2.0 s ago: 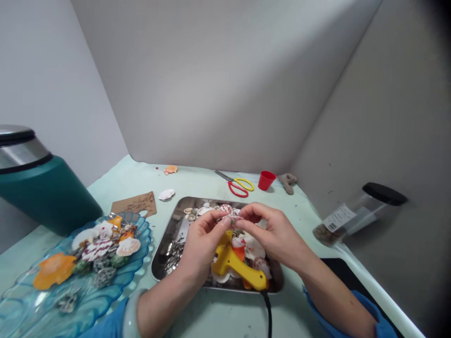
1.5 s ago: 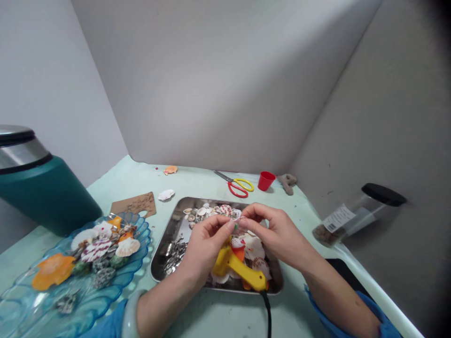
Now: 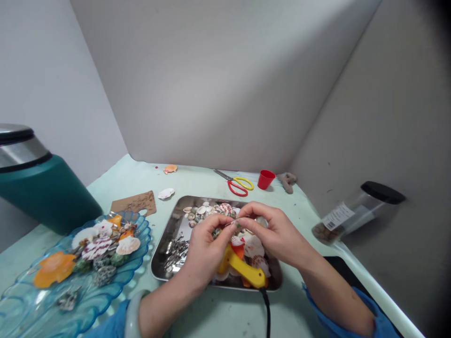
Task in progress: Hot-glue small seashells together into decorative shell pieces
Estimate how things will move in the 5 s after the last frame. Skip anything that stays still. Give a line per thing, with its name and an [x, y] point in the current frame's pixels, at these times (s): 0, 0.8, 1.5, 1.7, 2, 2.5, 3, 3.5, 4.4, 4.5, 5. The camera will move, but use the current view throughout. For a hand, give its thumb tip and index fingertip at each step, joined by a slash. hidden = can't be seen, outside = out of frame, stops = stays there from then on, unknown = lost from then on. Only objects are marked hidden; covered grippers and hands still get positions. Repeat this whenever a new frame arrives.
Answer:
white and pink scallop shell ornament: [236, 225] [235, 225] [234, 223] [234, 223] [235, 224] [237, 222] [233, 214] [238, 214] [232, 215] stops
left hand: [237, 224]/[238, 227] [234, 222]/[236, 222] [235, 221]/[235, 219] [235, 221]/[236, 220] [235, 224]/[236, 224] [238, 221]/[237, 218] [233, 223]/[235, 219] [239, 221]/[237, 217] [236, 220]/[232, 224] [236, 219]/[232, 224] [233, 217]/[229, 215]
right hand: [241, 218]/[239, 224] [243, 217]/[240, 223] [241, 217]/[239, 224] [241, 219]/[236, 218] [242, 221]/[239, 224] [243, 217]/[238, 220] [243, 208]/[240, 206] [243, 213]/[237, 203] [238, 218]/[231, 208] stops

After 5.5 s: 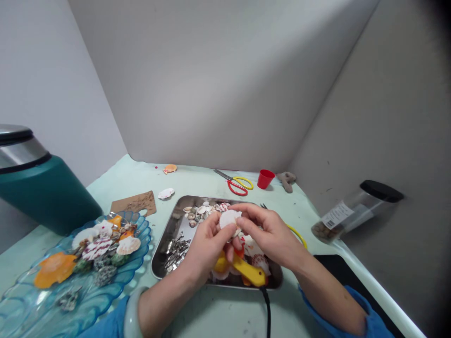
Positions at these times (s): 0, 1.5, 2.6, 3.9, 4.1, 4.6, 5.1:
left hand: [239, 221]/[237, 224] [244, 231]/[239, 230] [244, 230]/[239, 227] [236, 222]/[237, 219] [231, 222]/[235, 212] [225, 211]/[227, 219] [229, 216]/[228, 214]
right hand: [240, 218]/[229, 211] [240, 217]/[233, 217] [240, 217]/[235, 218] [243, 212]/[235, 213] [239, 223]/[230, 224] [242, 214]/[239, 216] [238, 216]/[237, 218]

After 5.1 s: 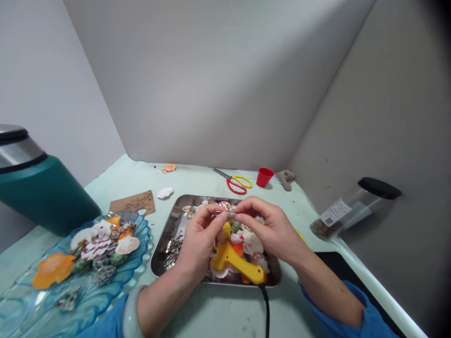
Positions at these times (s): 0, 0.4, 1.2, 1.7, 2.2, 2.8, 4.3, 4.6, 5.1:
white and pink scallop shell ornament: [230, 217] [230, 218] [230, 219] [230, 217] [234, 221] [235, 216] [75, 277] stops
yellow hot glue gun: [233, 258] [233, 258] [233, 258] [233, 258] [233, 258] [233, 258] [233, 258] [233, 258] [227, 248]
right hand: [237, 215]/[236, 216] [238, 215]/[235, 218] [237, 216]/[234, 218] [234, 219]/[239, 225] [239, 215]/[241, 224] [240, 210]/[242, 218] [106, 235]/[103, 243] [201, 214]/[202, 216] [237, 262]/[247, 259]

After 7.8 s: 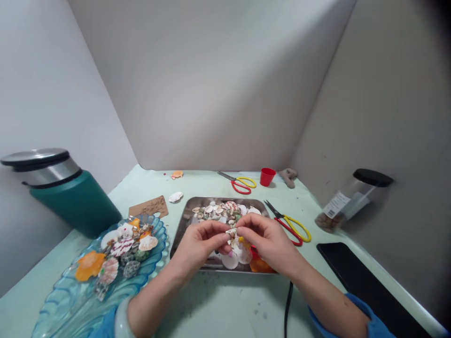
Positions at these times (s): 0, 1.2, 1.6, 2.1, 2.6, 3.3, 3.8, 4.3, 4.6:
yellow hot glue gun: [242, 239] [259, 233] [276, 217] [252, 233] [247, 243] [245, 256] [243, 258] stops
small metal clip: [232, 231] [216, 226] [213, 220] stops
left hand: [233, 235]/[232, 233] [219, 228]/[216, 231] [214, 222]/[212, 228] stops
right hand: [239, 228]/[237, 232] [266, 242]/[264, 233] [264, 229]/[252, 225] [241, 245]/[245, 252] [242, 250]/[243, 250] [243, 260]/[241, 247] stops

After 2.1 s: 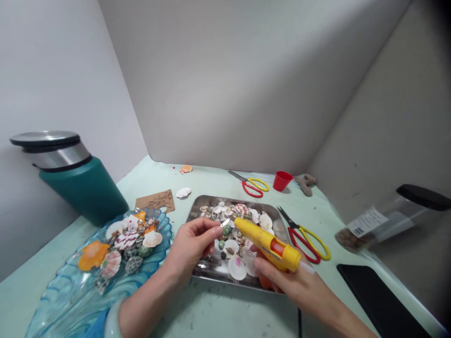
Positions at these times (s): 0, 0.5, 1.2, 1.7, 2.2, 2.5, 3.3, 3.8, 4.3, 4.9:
yellow hot glue gun: [268, 245] [260, 256] [257, 270] [255, 273] [255, 272] [255, 274] [254, 275] [254, 274] [256, 272] [258, 270]
right hand: [255, 259]/[258, 266] [254, 264]/[256, 263] [255, 275]/[253, 260] [254, 275]/[254, 259] [255, 275]/[254, 256] [255, 276]/[254, 257] [254, 277]/[253, 258] [256, 276]/[254, 258] stops

